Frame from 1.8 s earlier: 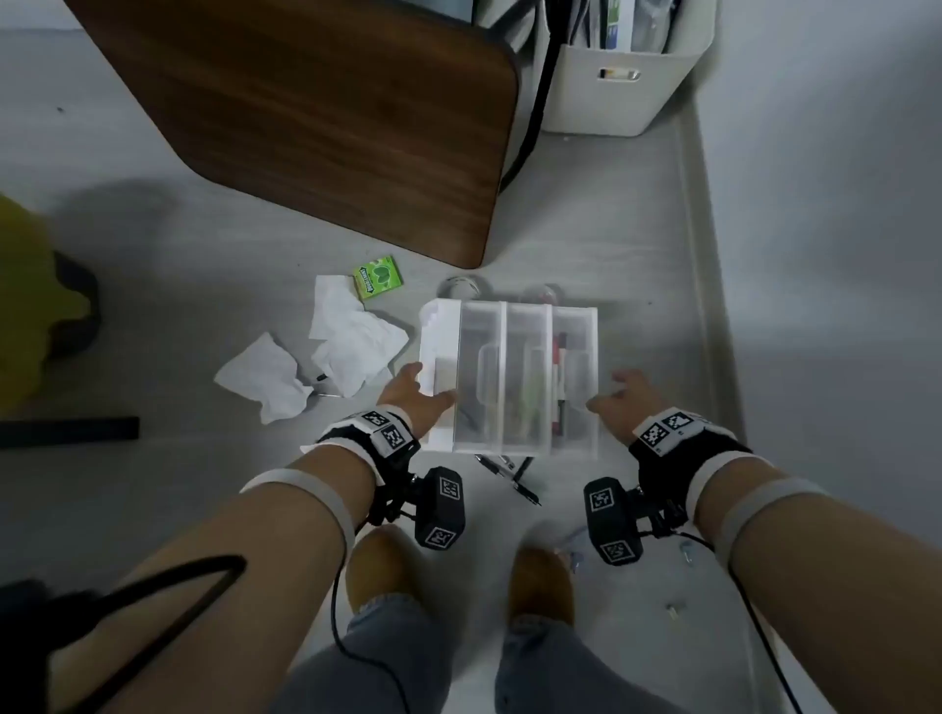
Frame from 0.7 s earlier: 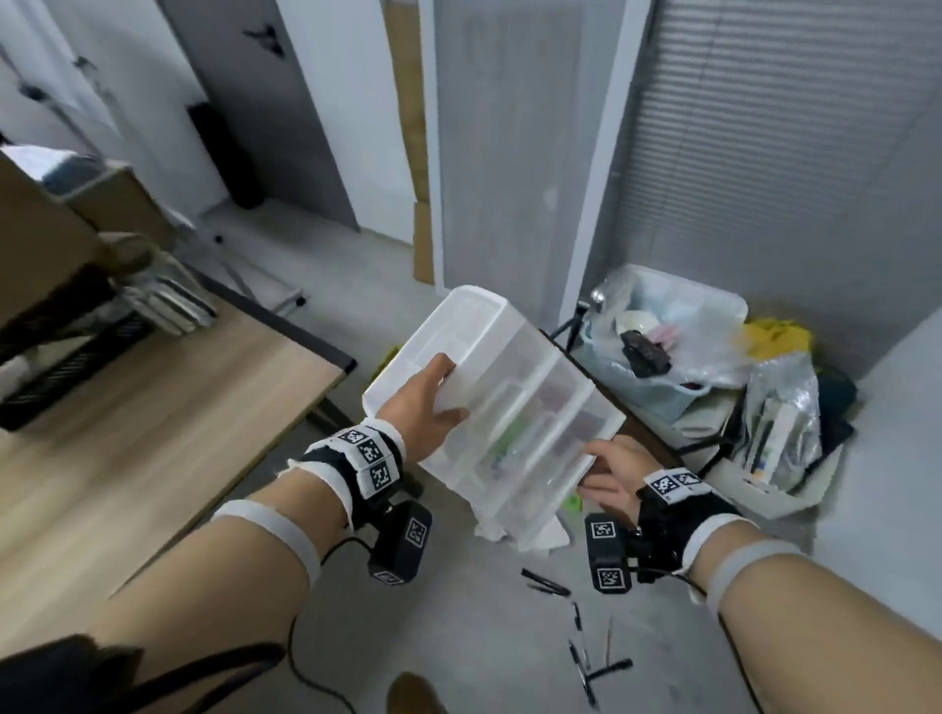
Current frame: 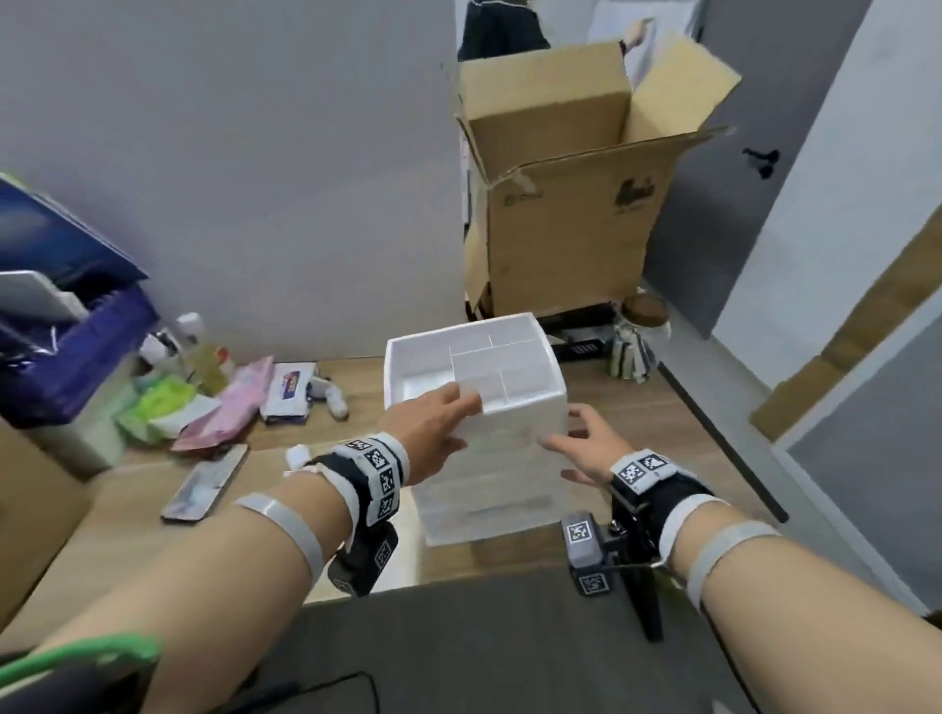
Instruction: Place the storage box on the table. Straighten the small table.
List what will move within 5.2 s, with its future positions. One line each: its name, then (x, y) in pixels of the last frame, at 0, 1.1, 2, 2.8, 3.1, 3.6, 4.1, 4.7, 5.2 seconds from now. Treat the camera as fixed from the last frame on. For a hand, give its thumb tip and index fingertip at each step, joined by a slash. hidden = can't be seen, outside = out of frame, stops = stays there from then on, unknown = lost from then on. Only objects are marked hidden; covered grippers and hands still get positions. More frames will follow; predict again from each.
white plastic drawer storage box: (480, 427) (397, 326) hidden hidden hidden hidden hidden hidden hidden
left hand: (466, 442)/(474, 411) (356, 325)/(350, 340) (905, 600)/(915, 609) outside/(916, 620) outside/(911, 631) (933, 682)/(901, 634) (902, 669)/(868, 637) (890, 646)/(885, 620) (886, 648)/(845, 640)
right hand: (535, 442)/(552, 413) (448, 327)/(445, 337) outside outside outside outside outside outside outside

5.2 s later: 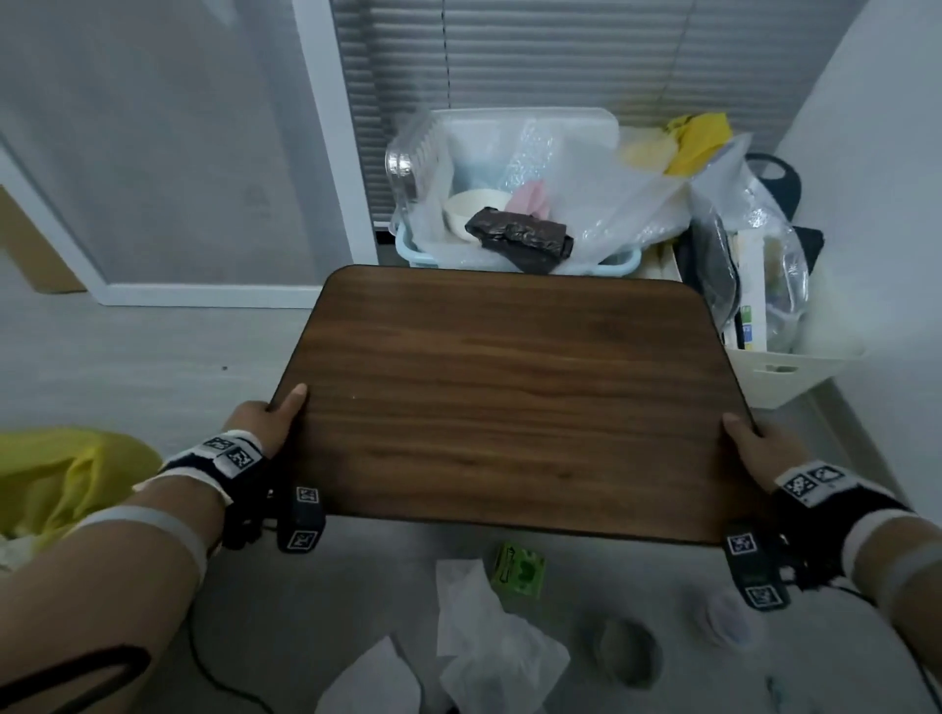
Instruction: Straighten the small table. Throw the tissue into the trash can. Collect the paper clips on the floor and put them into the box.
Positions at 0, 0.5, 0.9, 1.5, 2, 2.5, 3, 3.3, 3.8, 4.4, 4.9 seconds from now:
small brown folding table: (515, 400) (506, 362) (505, 354) stops
smaller white tissue: (371, 682) (371, 682) (371, 682) (385, 709) outside hidden hidden hidden hidden hidden hidden
larger white tissue: (493, 643) (493, 643) (493, 643) (473, 653) (484, 668) (549, 636) (809, 689) (556, 569) outside outside hidden
left hand: (305, 385)/(288, 429) (317, 368)/(294, 367) (309, 470)/(298, 492) outside/(403, 687) outside (563, 651)/(547, 602) (823, 712)/(817, 647) (554, 560)/(544, 532) outside (366, 574)/(355, 580) (593, 683)/(588, 598)
right hand: (726, 414)/(730, 437) (708, 383)/(723, 394) (674, 488)/(674, 461) (510, 695)/(467, 607) (502, 670)/(488, 636) (554, 645)/(559, 628) (828, 684)/(834, 676) (590, 589)/(612, 580) (209, 612)/(234, 628) (469, 580)/(477, 595) (780, 707)/outside

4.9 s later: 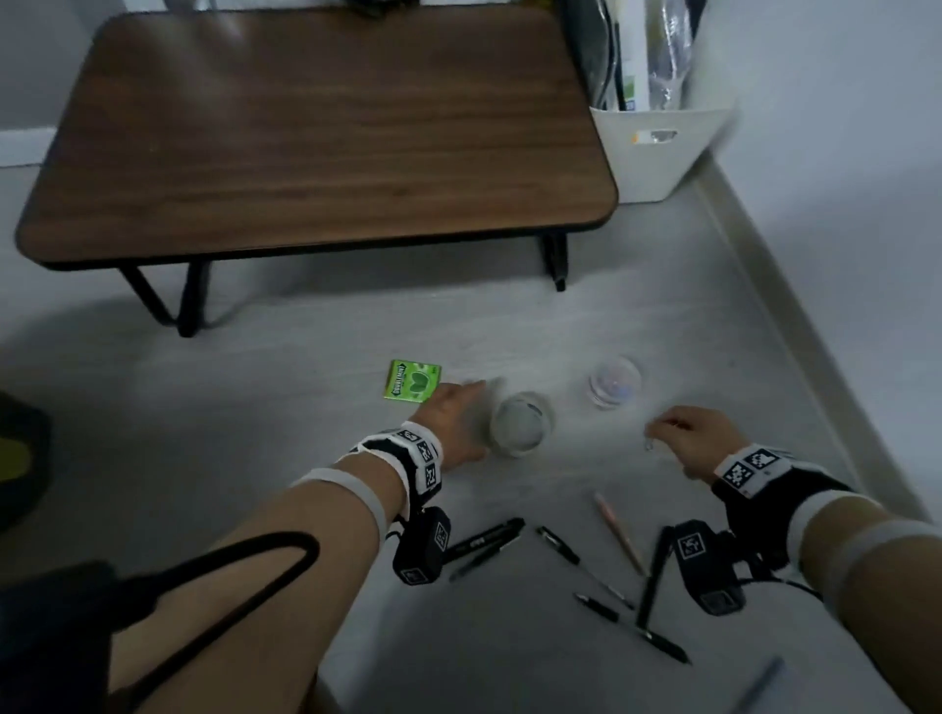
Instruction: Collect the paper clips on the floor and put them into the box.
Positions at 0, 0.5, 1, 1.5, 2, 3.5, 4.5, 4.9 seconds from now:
bunch of colored binder clips: hidden (761, 504) (761, 504) (761, 504) (755, 511) (739, 512) hidden hidden
left hand: (484, 450)/(477, 385) (613, 431)/(635, 364) (673, 469)/(687, 429) (682, 493)/(700, 472) (656, 499)/(666, 487) (729, 479)/(748, 497) outside outside
right hand: (646, 427)/(651, 439) (806, 568)/(806, 577) (824, 611)/(831, 596) (737, 549)/(759, 479) (738, 528)/(753, 483) (767, 504)/(779, 489) outside outside

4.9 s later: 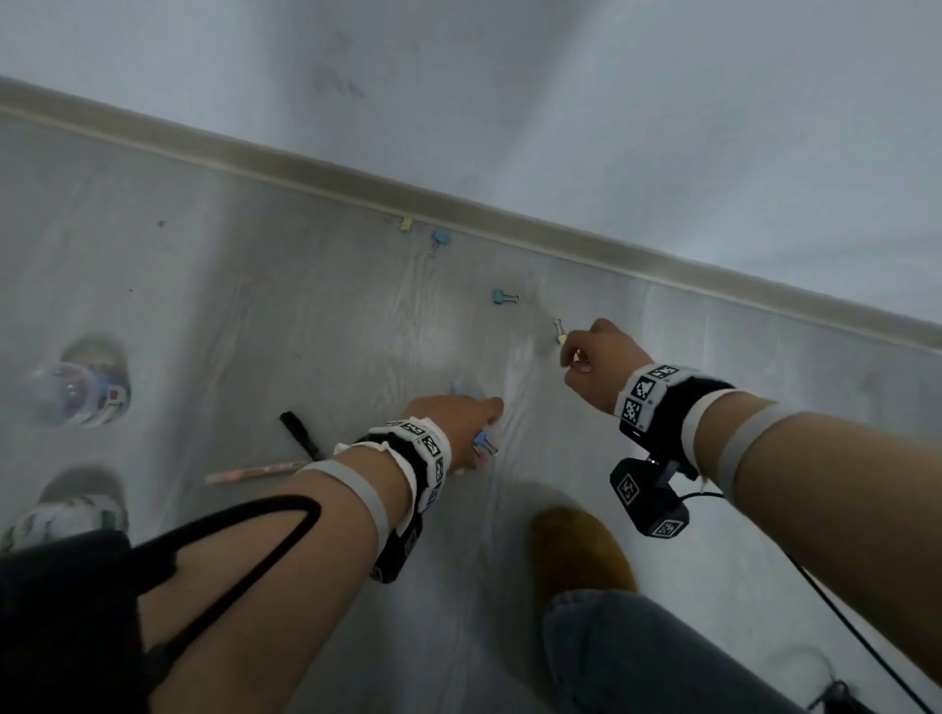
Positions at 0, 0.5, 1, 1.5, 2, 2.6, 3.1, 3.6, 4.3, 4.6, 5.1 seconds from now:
bunch of colored binder clips: hidden hidden (444, 404) (431, 395) (425, 360) (407, 331) (339, 329) (280, 346) (275, 380) (270, 397) (240, 438)
teal binder clip: (503, 297) (503, 297) (503, 297) (503, 297) (503, 297) (503, 297) (465, 273) hidden hidden hidden hidden
teal binder clip: (439, 238) (439, 238) (439, 238) (439, 238) (439, 238) (439, 238) (439, 238) hidden hidden hidden (308, 374)
yellow binder clip: (405, 224) (405, 224) (405, 224) (405, 224) (405, 224) (405, 224) (405, 224) (405, 224) (360, 277) (338, 303) (296, 352)
left hand: (482, 463)/(487, 425) (473, 431)/(468, 425) (440, 388)/(457, 390) (434, 343)/(467, 374) (431, 318)/(440, 334) (405, 303)/(432, 310) (348, 300)/(360, 302) (294, 313)/(317, 308) (286, 350)/(313, 345) (279, 360)/(310, 362) (234, 398)/(277, 396)
right hand: (572, 369)/(566, 365) (549, 438)/(549, 437) (486, 454)/(485, 429) (465, 374)/(471, 365) (547, 350)/(575, 326) (453, 302)/(457, 277) (460, 278)/(452, 258) (431, 251)/(420, 226) (402, 291)/(401, 271) (390, 327)/(395, 310) (294, 369)/(300, 363)

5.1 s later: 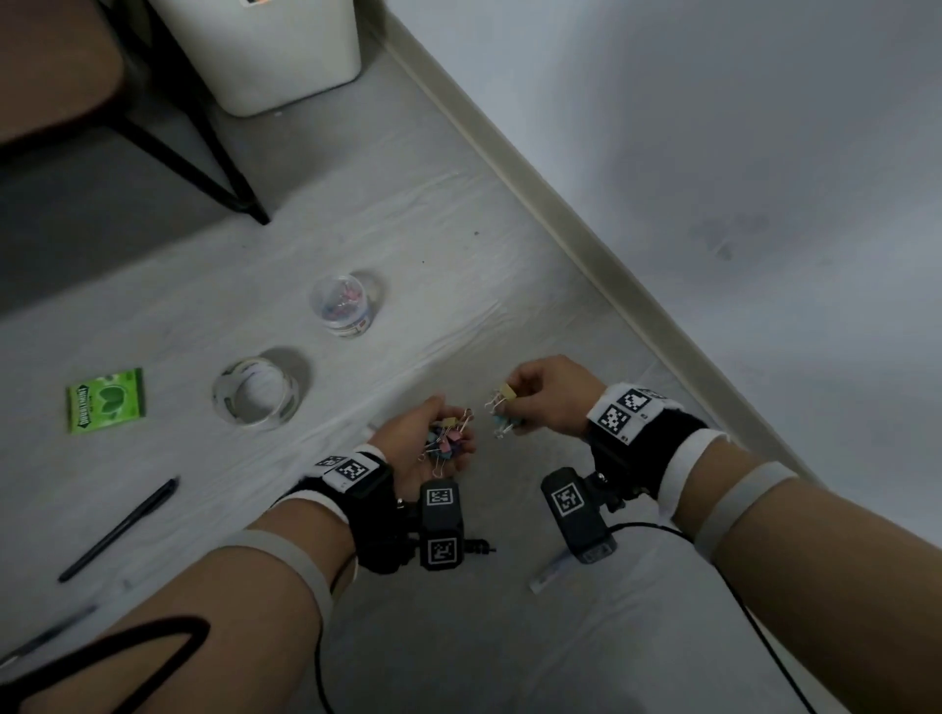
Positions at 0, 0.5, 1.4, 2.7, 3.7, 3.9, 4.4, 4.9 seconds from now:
small clear plastic clip jar: (341, 305) (341, 305) (214, 397) (271, 433) (317, 367) (329, 374) (328, 383) (299, 356)
bunch of colored binder clips: (446, 440) (330, 424) (207, 470) hidden (250, 415) (204, 371) (239, 364) (274, 359)
left hand: (441, 395)/(470, 417) (328, 379)/(335, 400) (173, 424)/(217, 438) (265, 397)/(274, 410) (244, 386)/(261, 396) (168, 330)/(208, 339) (172, 287)/(241, 324) (168, 292)/(263, 294)
right hand: (501, 409)/(509, 408) (376, 353)/(355, 338) (188, 434)/(186, 363) (278, 461)/(205, 421) (284, 435)/(296, 345) (303, 436)/(309, 353) (290, 440)/(299, 359) (260, 416)/(276, 336)

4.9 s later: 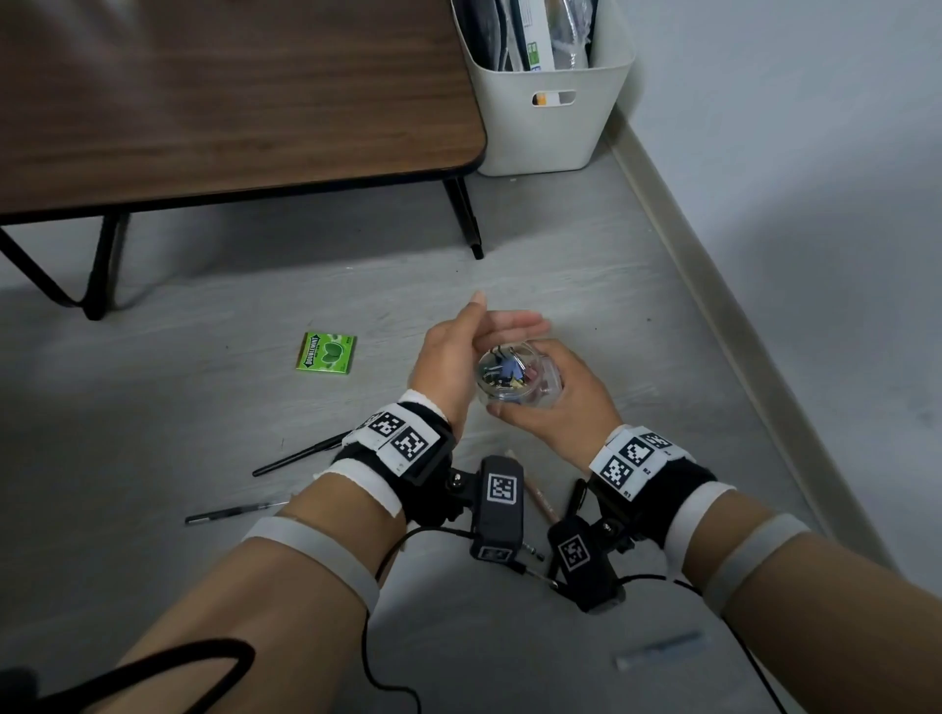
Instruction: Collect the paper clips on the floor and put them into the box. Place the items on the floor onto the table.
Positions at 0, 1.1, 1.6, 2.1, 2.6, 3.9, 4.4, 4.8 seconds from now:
green gum pack: (325, 352) (325, 352) (325, 352) (325, 352) (325, 352) (330, 406) (329, 415) (333, 373)
small clear plastic clip jar: (515, 374) (500, 410) (482, 398) (464, 405) (315, 417) (339, 426) (356, 429) (361, 389)
roll of clear tape: (435, 378) (435, 378) (435, 378) (435, 378) hidden hidden (411, 409) (389, 424)
left hand: (477, 301)/(528, 322) (494, 392)/(512, 383) (474, 362)/(507, 383) (448, 367)/(481, 383) (290, 396)/(330, 406) (333, 386)/(348, 397) (327, 399)/(370, 409) (335, 352)/(370, 366)
right hand: (486, 409)/(511, 354) (474, 431)/(491, 375) (468, 416)/(477, 344) (447, 411)/(474, 384) (383, 395)/(375, 384) (356, 410)/(374, 352) (410, 440)/(415, 430) (416, 433)/(422, 401)

